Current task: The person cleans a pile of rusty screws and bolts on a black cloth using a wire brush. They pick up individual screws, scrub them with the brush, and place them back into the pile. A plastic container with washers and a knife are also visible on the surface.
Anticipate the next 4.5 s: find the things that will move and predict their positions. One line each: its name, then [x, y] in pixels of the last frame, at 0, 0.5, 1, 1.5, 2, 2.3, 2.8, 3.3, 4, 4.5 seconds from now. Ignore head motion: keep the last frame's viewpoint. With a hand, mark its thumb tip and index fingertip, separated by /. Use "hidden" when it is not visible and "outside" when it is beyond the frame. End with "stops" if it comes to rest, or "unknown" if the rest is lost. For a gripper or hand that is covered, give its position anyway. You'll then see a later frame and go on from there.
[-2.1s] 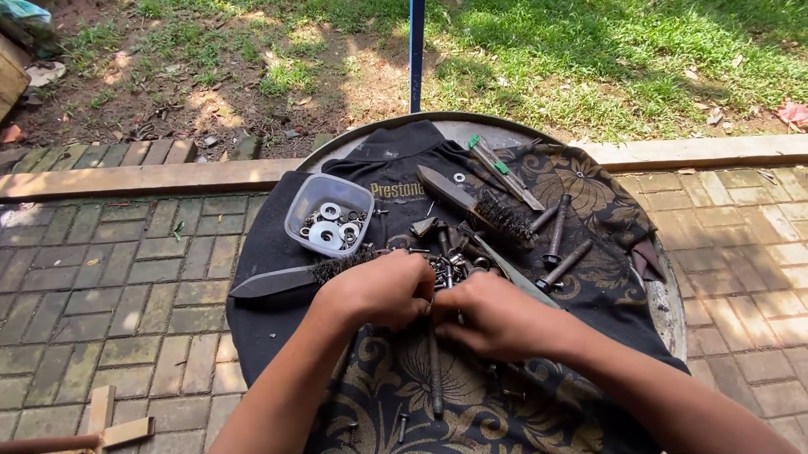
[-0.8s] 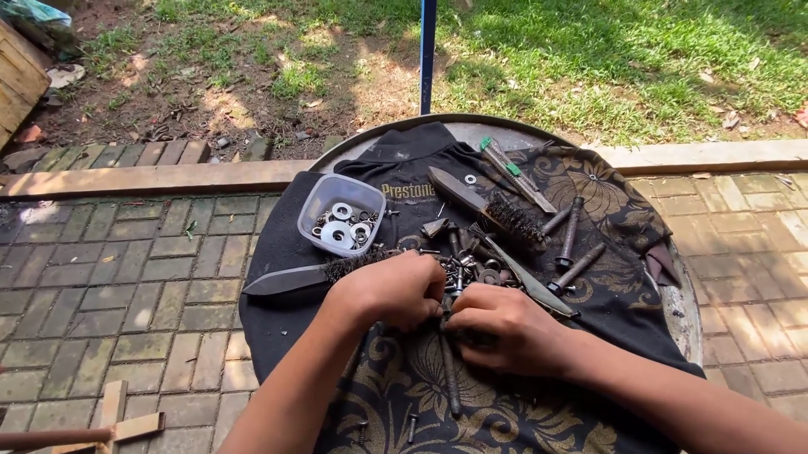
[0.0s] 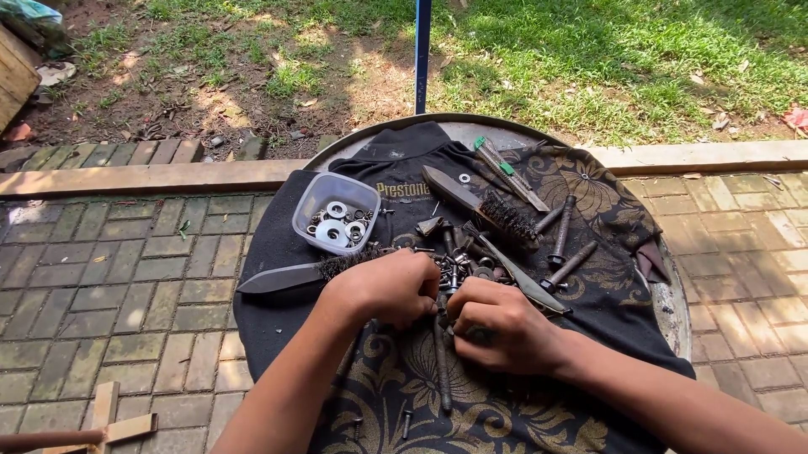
long rusty bolt: [442, 353] [442, 354] [441, 354] [439, 356] [445, 355] [437, 357] [437, 357] [437, 355] [439, 331] [468, 319]
left hand: [429, 307]/[424, 313] [434, 308]/[427, 309] [427, 306]/[422, 313] [423, 306]/[423, 315] [429, 308]/[426, 312] [429, 310]/[426, 311] [425, 305]/[425, 310] [422, 302]/[427, 311] [438, 283]/[444, 276] [456, 279]/[454, 265]
right hand: [447, 333]/[465, 334] [456, 322]/[457, 318] [449, 331]/[452, 327] [466, 355]/[437, 337] [486, 346]/[444, 334] [485, 348]/[446, 337] [466, 354]/[443, 339] [449, 329]/[449, 316] [453, 325]/[467, 323] [466, 303]/[462, 301]

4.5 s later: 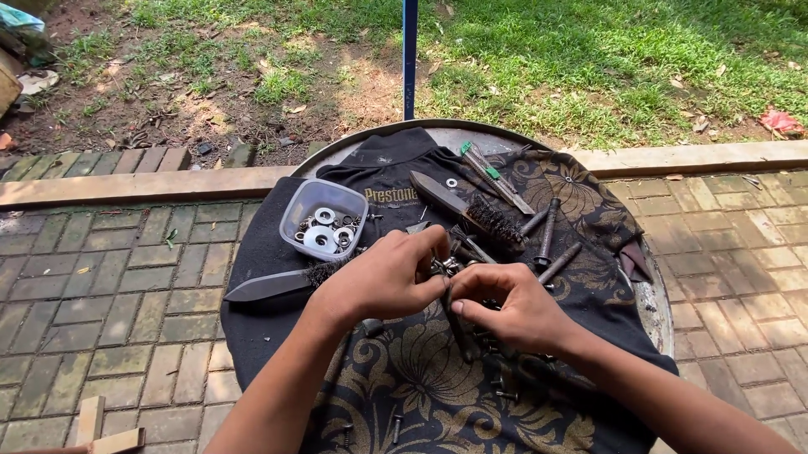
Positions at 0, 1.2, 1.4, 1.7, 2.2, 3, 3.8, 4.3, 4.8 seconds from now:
long rusty bolt: [454, 322] [471, 340] [462, 336] [458, 336] [456, 348] [439, 356] stops
small dark sandpaper scrap: hidden hidden hidden hidden hidden hidden hidden [449, 306] [458, 281]
left hand: [442, 281]/[440, 268] [445, 296]/[451, 298] [444, 298]/[447, 295] [431, 315]/[443, 304] [417, 313]/[439, 313] [417, 309]/[437, 306] [416, 308]/[436, 307] [439, 307]/[448, 298] [446, 282]/[454, 276]
right hand: [452, 305]/[449, 303] [447, 312]/[454, 329] [447, 307]/[447, 332] [441, 318]/[453, 330] [456, 317]/[457, 309] [446, 337]/[439, 329] [447, 339]/[440, 324] [460, 314]/[456, 320] [464, 294]/[464, 290]

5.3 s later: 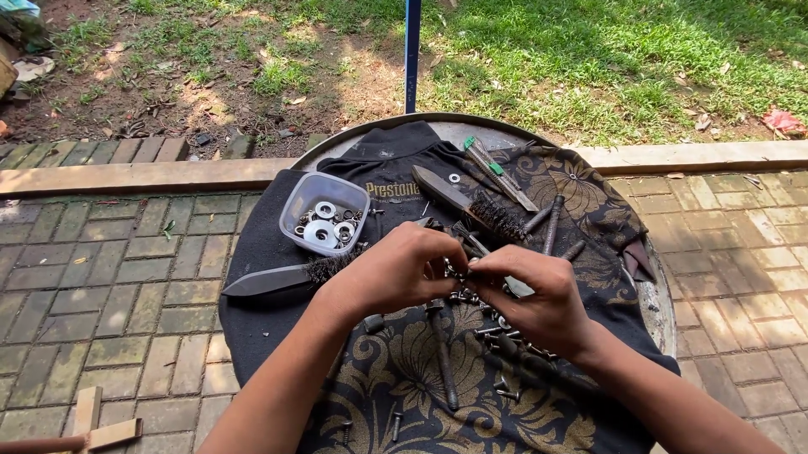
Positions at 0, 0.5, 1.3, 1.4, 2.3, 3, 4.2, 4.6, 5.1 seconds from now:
left hand: [454, 283]/[459, 280] [452, 279]/[460, 266] [422, 302]/[442, 306] [419, 303]/[439, 307] [423, 298]/[448, 305] [434, 301]/[450, 309] [428, 305]/[439, 312] [428, 304]/[445, 310] [427, 304]/[445, 309]
right hand: [467, 274]/[463, 271] [467, 279]/[468, 266] [445, 325]/[432, 323] [441, 348]/[434, 340] [444, 360]/[429, 353] [455, 333]/[436, 328] [449, 340]/[437, 339] [448, 352]/[435, 351] [446, 365]/[438, 361]

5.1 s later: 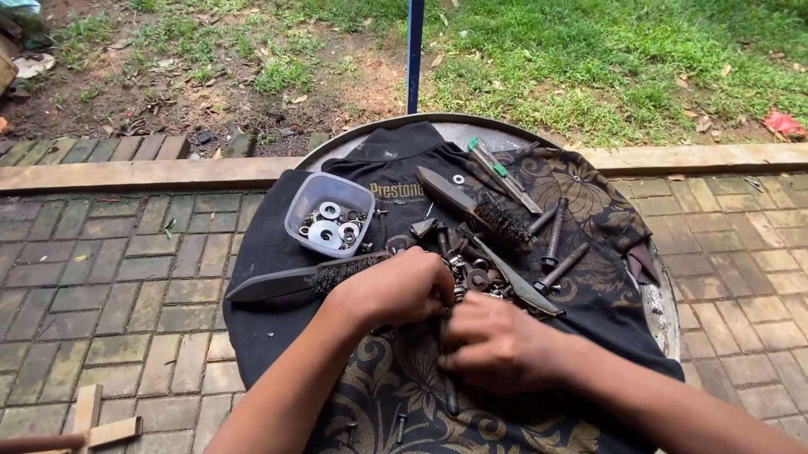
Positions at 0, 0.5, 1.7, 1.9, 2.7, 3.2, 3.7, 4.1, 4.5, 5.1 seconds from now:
left hand: [432, 306]/[450, 311] [433, 306]/[441, 311] [449, 310]/[452, 306] [433, 304]/[443, 306] [431, 306]/[445, 306] [429, 306]/[447, 308] [436, 310]/[446, 312] [432, 305]/[440, 314] [432, 307]/[446, 313] [439, 308]/[443, 312]
right hand: [452, 369]/[443, 364] [458, 331]/[447, 329] [462, 342]/[448, 339] [462, 332]/[451, 326] [461, 329]/[444, 325] [456, 333]/[448, 332] [453, 330]/[453, 328] [449, 339]/[443, 332] [449, 341]/[445, 335] [452, 354]/[442, 346]

